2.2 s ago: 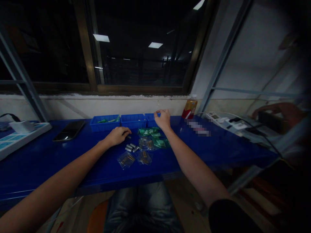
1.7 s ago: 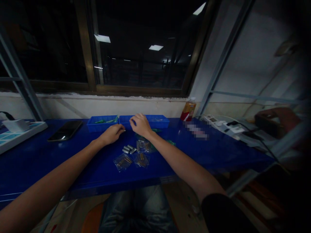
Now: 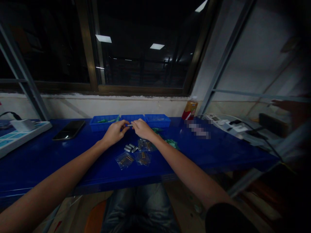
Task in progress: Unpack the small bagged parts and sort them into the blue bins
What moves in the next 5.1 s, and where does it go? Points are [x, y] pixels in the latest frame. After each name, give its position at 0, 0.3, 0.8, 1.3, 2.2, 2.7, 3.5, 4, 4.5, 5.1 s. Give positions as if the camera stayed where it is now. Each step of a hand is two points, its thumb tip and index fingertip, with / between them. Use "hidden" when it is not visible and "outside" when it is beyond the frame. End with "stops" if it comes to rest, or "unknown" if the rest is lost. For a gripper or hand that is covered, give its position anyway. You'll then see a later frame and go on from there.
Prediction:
small silver metal cylinder: [129, 126] [128, 124] [145, 119] [146, 120] hidden hidden hidden hidden hidden hidden
small silver metal cylinder: hidden hidden [130, 141] [128, 139] [129, 128] [128, 124] stops
left hand: [129, 127]/[130, 125] [127, 124]/[126, 129] [131, 137]/[131, 134] [126, 139]/[127, 137] [127, 126]/[125, 130] [127, 126]/[127, 125] [127, 125]/[127, 126] [128, 125]/[128, 121] [126, 123]/[125, 128] [126, 122]/[125, 128]
right hand: [130, 123]/[132, 128] [129, 127]/[128, 124] [145, 119]/[146, 118] [145, 120]/[145, 118] [128, 130]/[129, 128] [129, 125]/[129, 126] [129, 124]/[129, 124] [130, 123]/[131, 128] [129, 126]/[128, 124] [128, 127]/[128, 123]

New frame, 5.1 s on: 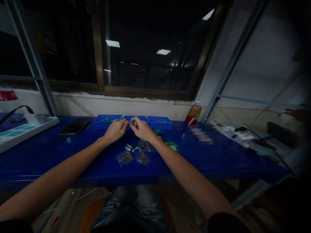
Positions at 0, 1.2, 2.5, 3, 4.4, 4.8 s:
left hand: [128, 122]/[127, 127] [127, 130]/[126, 132] [131, 128]/[131, 124] [128, 123]/[126, 129] stops
right hand: [130, 126]/[130, 122] [130, 128]/[130, 127] [132, 123]/[133, 128] [130, 127]/[130, 125] stops

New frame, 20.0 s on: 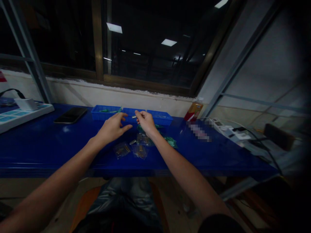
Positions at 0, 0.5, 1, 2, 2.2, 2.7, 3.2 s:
small silver metal cylinder: [134, 117] [132, 113] [131, 114] [144, 114] hidden hidden hidden
small silver metal cylinder: [133, 142] [133, 142] [133, 142] [129, 133] [129, 127] [128, 117] [129, 115]
left hand: [131, 127]/[129, 118] [131, 115]/[133, 115] [132, 117]/[132, 113] [130, 135]/[131, 134] [130, 127]/[129, 128] [128, 115]/[128, 116] [128, 112]/[126, 119]
right hand: [135, 110]/[135, 117] [133, 111]/[134, 114] [132, 113]/[132, 119] [139, 112]/[141, 114] [132, 116]/[131, 117] [129, 118]/[129, 119] [129, 118]/[129, 115]

